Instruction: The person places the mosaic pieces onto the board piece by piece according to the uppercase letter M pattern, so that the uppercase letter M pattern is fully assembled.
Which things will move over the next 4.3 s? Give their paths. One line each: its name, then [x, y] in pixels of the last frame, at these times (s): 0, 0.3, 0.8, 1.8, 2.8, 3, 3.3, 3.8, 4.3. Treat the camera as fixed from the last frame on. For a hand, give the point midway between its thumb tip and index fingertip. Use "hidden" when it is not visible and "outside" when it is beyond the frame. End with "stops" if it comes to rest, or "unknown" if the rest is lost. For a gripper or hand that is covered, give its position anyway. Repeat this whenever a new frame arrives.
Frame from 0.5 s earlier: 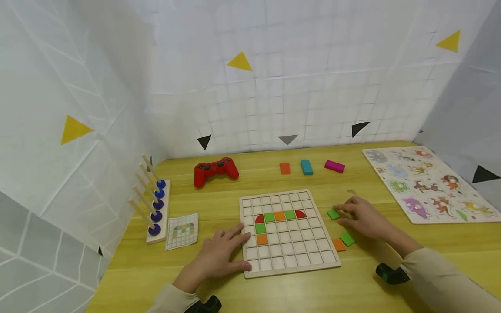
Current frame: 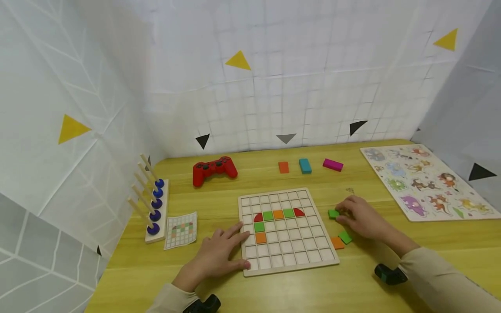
green square mosaic tile: [333, 214] [329, 211] [299, 213] [283, 224] stops
green square mosaic tile: [345, 237] [345, 237] [345, 237] [345, 237] [345, 237] [345, 237] [345, 237] [347, 237] [321, 223]
right hand: [341, 215] [337, 212] [307, 217] [290, 226] [291, 223] [309, 212] [345, 229] [352, 238] [327, 225]

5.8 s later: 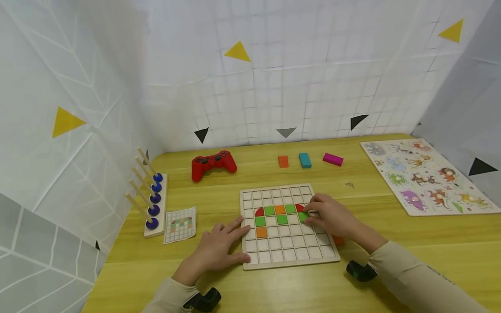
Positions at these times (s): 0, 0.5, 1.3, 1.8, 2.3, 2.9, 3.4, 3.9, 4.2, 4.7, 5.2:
orange square mosaic tile: [339, 241] [339, 241] [339, 241] [339, 239] [338, 235] [320, 228] [310, 229] stops
right hand: [310, 219] [311, 218] [331, 224] [345, 241] [346, 238] [328, 231] [318, 232] stops

